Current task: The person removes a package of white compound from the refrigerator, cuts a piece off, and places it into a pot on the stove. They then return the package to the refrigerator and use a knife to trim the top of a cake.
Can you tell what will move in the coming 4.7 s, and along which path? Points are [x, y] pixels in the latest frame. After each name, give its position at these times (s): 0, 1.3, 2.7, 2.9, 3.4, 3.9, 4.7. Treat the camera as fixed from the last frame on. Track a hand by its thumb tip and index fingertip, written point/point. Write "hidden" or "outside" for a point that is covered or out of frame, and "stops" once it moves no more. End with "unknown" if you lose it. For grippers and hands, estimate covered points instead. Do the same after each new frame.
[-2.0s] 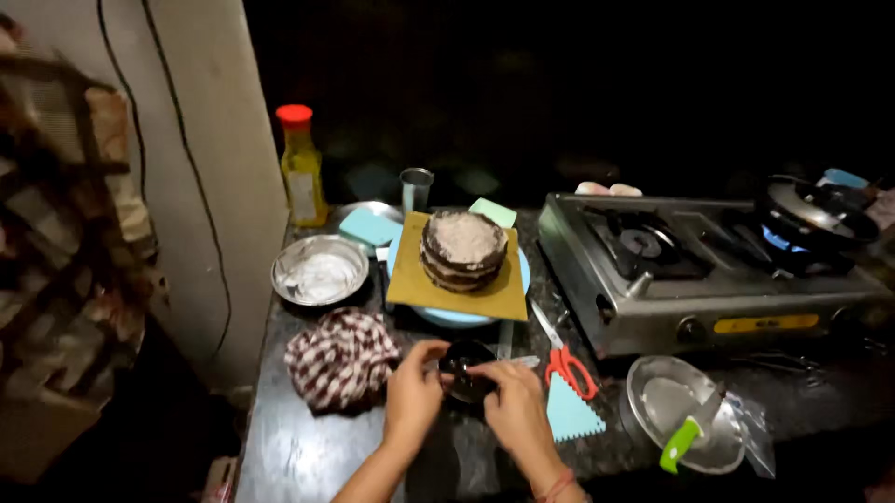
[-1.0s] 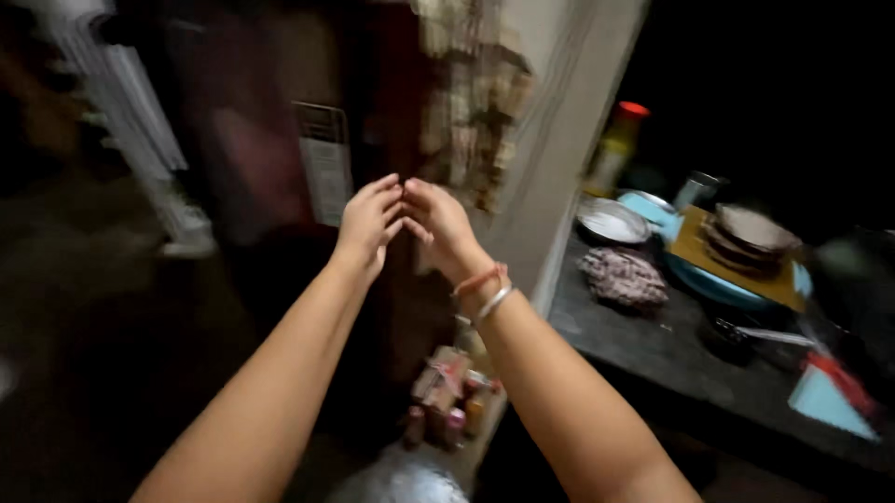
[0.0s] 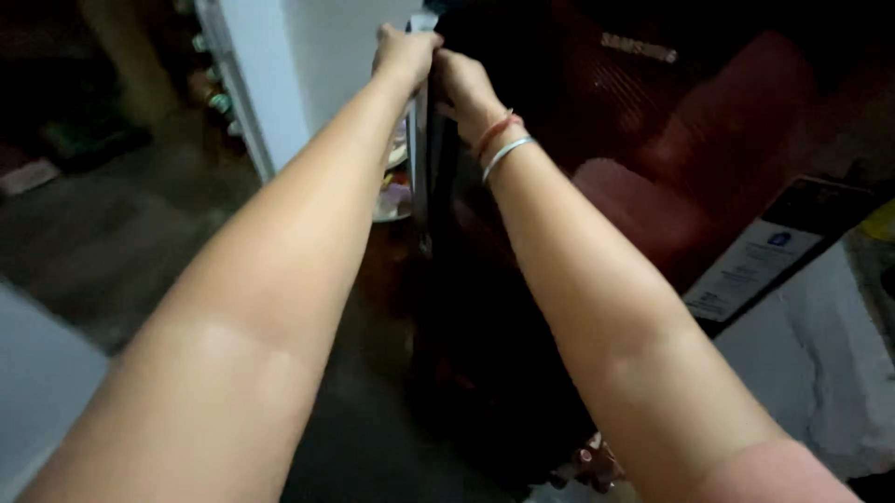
dark maroon refrigerator door: [587, 238] [609, 333] [665, 319] [680, 342] [696, 357] [688, 337] [688, 337]
Morde white compound package (cream, red and blue): hidden hidden [604, 406] [604, 406] [604, 406] [629, 488] [609, 418]
left hand: [435, 40]/[399, 29] [678, 343]/[634, 279] [818, 273]/[816, 289] [764, 271]/[771, 291] [721, 260]/[720, 278] [678, 249]/[678, 267] [622, 303]/[622, 301]
right hand: [435, 51]/[424, 64] [740, 313]/[723, 321] outside outside outside [638, 464]/[645, 478] [636, 445]/[641, 441]

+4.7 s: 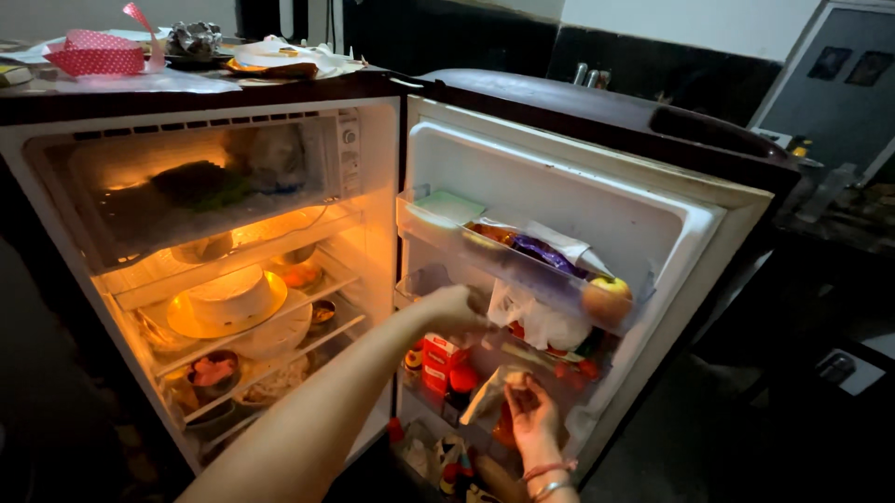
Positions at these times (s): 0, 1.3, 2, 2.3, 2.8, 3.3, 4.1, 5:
dark maroon refrigerator door: [552, 300] [546, 301] [561, 321] [455, 325] [305, 348] [293, 270] stops
Morde white compound package (cream, red and blue): [496, 395] [491, 310] [492, 345] [492, 385] [507, 209] [575, 191] [524, 151] [476, 165]
left hand: [495, 331]/[478, 331] [495, 337]/[492, 328] [501, 369]/[497, 337] [487, 452]/[479, 401] [545, 245]/[522, 236] [577, 247]/[573, 245] [525, 173]/[516, 162] [467, 175]/[467, 182]
right hand: [532, 383]/[530, 378] [641, 166]/[688, 139] [631, 268]/[662, 177] [481, 287]/[481, 213] [656, 242]/[583, 208] [599, 229]/[595, 217] [551, 152]/[554, 142] [490, 134]/[487, 127]

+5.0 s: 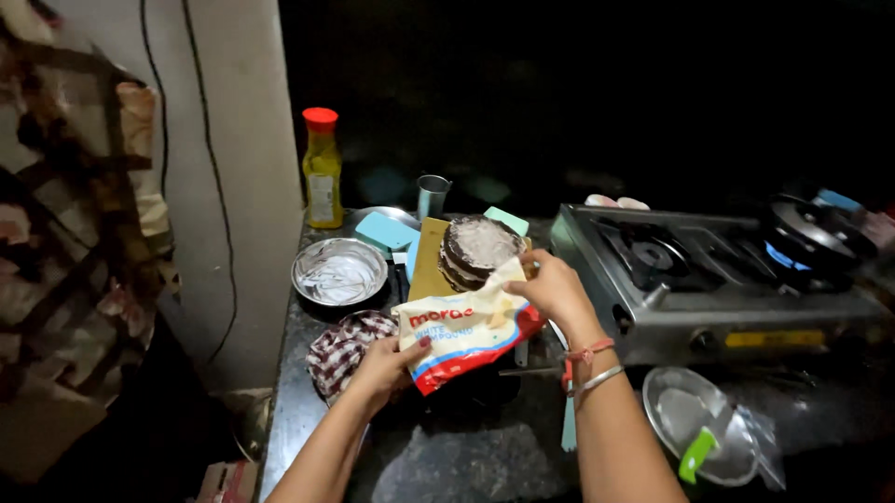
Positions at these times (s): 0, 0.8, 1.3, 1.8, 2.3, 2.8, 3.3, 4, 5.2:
Morde white compound package (cream, red and blue): [468, 328] [462, 326] [444, 317] [427, 319] [459, 296] [466, 246] [10, 247] hidden hidden
left hand: [425, 345]/[429, 353] [416, 296]/[410, 306] [385, 289]/[382, 301] [373, 305]/[362, 309] [407, 287]/[411, 284] [431, 275]/[434, 253] [12, 369]/[44, 327] unknown
right hand: [509, 287]/[524, 263] [466, 328]/[454, 318] [472, 325]/[464, 308] [530, 299]/[522, 286] [479, 282]/[466, 273] [508, 209]/[499, 194] [99, 239]/[123, 179] outside outside

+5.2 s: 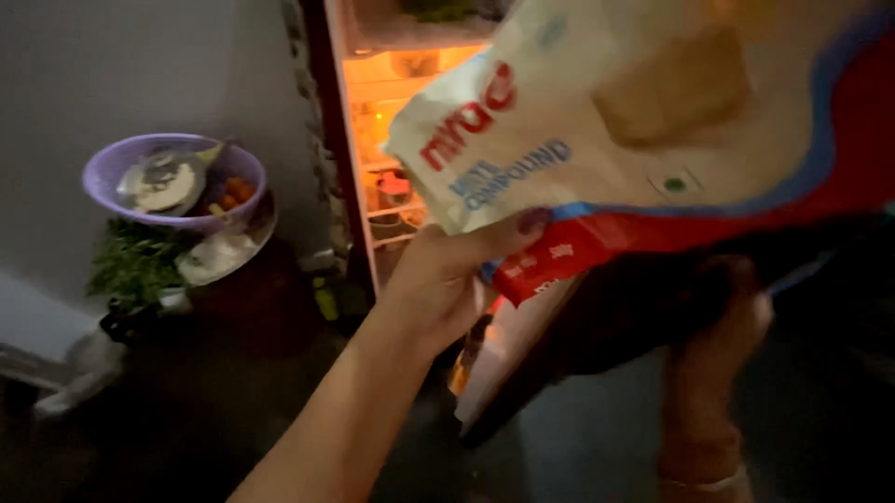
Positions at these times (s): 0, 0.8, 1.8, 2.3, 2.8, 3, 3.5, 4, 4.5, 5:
dark maroon refrigerator door: [615, 321] [793, 162] [709, 79] stops
Morde white compound package (cream, red and blue): [643, 133] [652, 116] [624, 210] [616, 220] [614, 289] [640, 283] [622, 291] [655, 290] [643, 310] [631, 288]
left hand: [514, 218]/[520, 179] [608, 185]/[606, 162] [586, 244]/[595, 241] [586, 251]/[589, 257] [552, 301]/[555, 306] [592, 240]/[587, 241] [614, 231]/[620, 224] [601, 226]/[614, 226] [595, 244]/[607, 244] [593, 245]/[600, 237]
right hand: [745, 264]/[703, 278] outside/[878, 299] [614, 223]/[622, 259] [614, 235]/[621, 245] [596, 302]/[613, 300] [621, 306]/[627, 312] [707, 251]/[712, 257] [660, 282]/[659, 286] [659, 308]/[655, 305] [567, 296]/[601, 277]

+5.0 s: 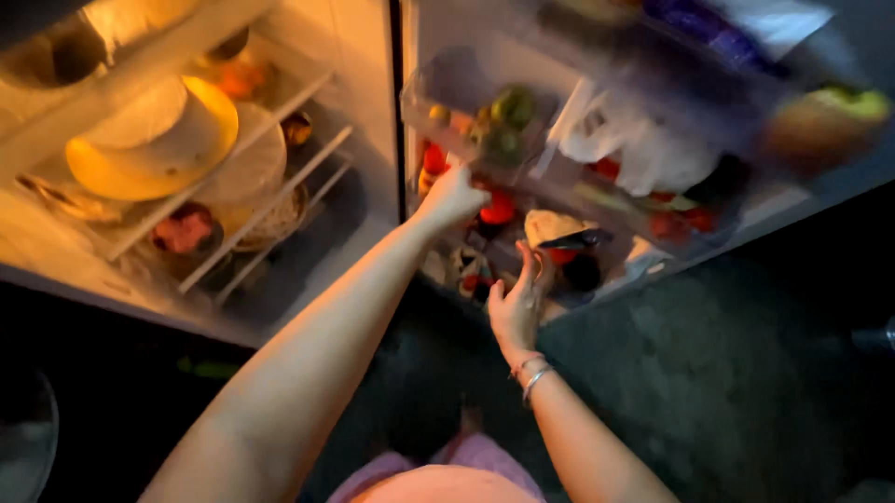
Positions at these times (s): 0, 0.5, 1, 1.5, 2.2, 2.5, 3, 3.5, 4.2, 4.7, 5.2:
dark maroon refrigerator door: [601, 133] [601, 133] [601, 133] [601, 133] [601, 133] [601, 133] [709, 68] [738, 69] [676, 121] outside outside
Morde white compound package (cream, red and blue): [559, 235] [587, 246] [597, 250] [597, 250] [597, 250] [597, 250] [597, 250] hidden hidden hidden hidden
torn Morde dark compound package (cream, red and teal): [473, 272] [473, 272] [473, 272] [457, 278] [437, 286] [446, 317] [523, 252] [665, 398] outside [804, 290] [815, 22]
left hand: [483, 198]/[482, 182] [496, 225]/[496, 194] [500, 213]/[500, 185] [483, 220]/[491, 187] [416, 295]/[413, 266] [440, 333]/[432, 283] [514, 236]/[505, 215] [709, 434]/[646, 395] outside [857, 255]/[767, 280] [712, 98]/[690, 87]
right hand: [498, 280]/[523, 241] [536, 216]/[552, 194] [472, 322]/[473, 305] [463, 282]/[468, 253] [465, 296]/[455, 289] [481, 313]/[456, 304] [678, 239]/[697, 207] [675, 295]/[642, 250] outside outside/[789, 259] [850, 18]/[832, 2]

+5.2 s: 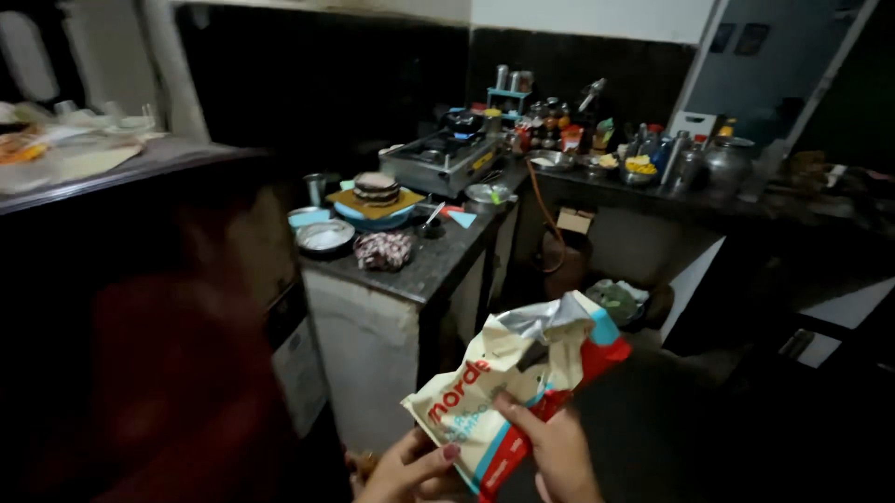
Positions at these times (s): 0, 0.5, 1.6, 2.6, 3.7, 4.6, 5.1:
torn Morde dark compound package (cream, red and teal): [510, 384] [456, 301] [423, 188] [406, 194] [396, 210] [394, 233] [405, 204]
piece of dark chocolate: hidden hidden hidden hidden [407, 196] [411, 170] [411, 171]
left hand: [444, 452]/[452, 424] [406, 315]/[418, 317] [394, 175]/[391, 183] [399, 190]/[389, 194] [370, 219]/[363, 223] [377, 231]/[358, 249] [398, 167]/[402, 172]
right hand: [503, 402]/[516, 370] [520, 255]/[517, 246] [439, 175]/[427, 178] [406, 190]/[394, 192] [412, 201]/[402, 199] [417, 173]/[408, 165] [414, 167]/[406, 162]

